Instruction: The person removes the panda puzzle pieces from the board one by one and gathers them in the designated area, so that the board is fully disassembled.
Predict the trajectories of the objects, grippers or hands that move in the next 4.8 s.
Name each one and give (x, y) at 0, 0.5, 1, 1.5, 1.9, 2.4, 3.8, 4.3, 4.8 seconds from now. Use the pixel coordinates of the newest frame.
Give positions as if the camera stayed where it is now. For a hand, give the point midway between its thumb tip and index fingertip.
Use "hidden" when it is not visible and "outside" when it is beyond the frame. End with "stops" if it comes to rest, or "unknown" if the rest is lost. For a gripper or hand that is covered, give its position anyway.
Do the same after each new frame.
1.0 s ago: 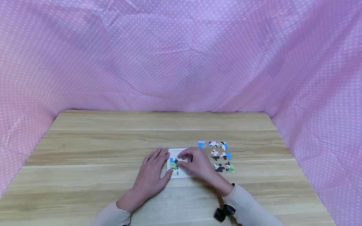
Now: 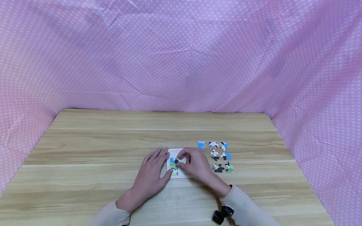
blue, green and black puzzle edge piece: (174, 163) (174, 162) (174, 163) (173, 165) (174, 166) (174, 166) (198, 154) (202, 155) (203, 155)
right hand: (175, 163) (176, 162) (176, 163) (175, 165) (175, 166) (176, 165) (202, 153) (204, 154) (205, 154)

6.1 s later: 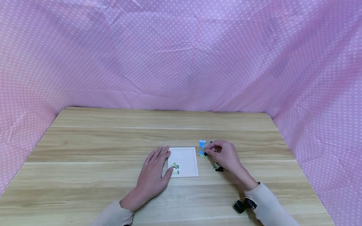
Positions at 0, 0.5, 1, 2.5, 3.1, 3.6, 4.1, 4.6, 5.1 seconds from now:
right hand: (205, 152) (202, 154) (198, 156) (179, 166) stops

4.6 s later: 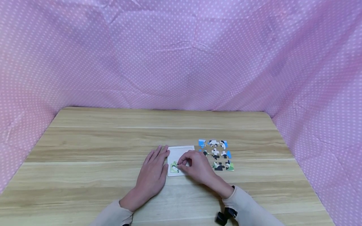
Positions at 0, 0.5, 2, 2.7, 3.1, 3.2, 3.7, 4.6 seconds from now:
green puzzle corner piece: (175, 168) (174, 168) (176, 167) (186, 165) (194, 164) (196, 164) (203, 165) hidden
right hand: (176, 167) (176, 168) (176, 165) (187, 162) (196, 161) (198, 161) (205, 162) unknown

